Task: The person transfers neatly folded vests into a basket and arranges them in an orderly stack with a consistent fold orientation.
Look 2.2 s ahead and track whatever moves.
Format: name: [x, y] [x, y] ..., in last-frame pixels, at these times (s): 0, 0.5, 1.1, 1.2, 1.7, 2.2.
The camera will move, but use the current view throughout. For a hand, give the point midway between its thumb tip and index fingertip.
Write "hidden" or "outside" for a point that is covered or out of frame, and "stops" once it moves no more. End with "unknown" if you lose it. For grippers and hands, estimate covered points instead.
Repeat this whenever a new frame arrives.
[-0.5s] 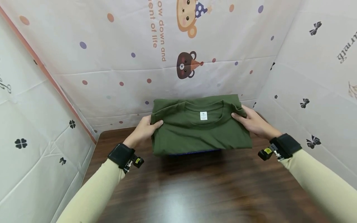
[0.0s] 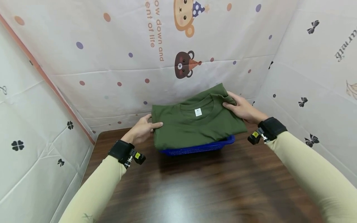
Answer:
left hand: [158, 118] [157, 114] [164, 120] [165, 122] [164, 126] [165, 128]
right hand: [224, 97] [223, 95] [221, 99] [221, 101] [219, 107] [218, 109]

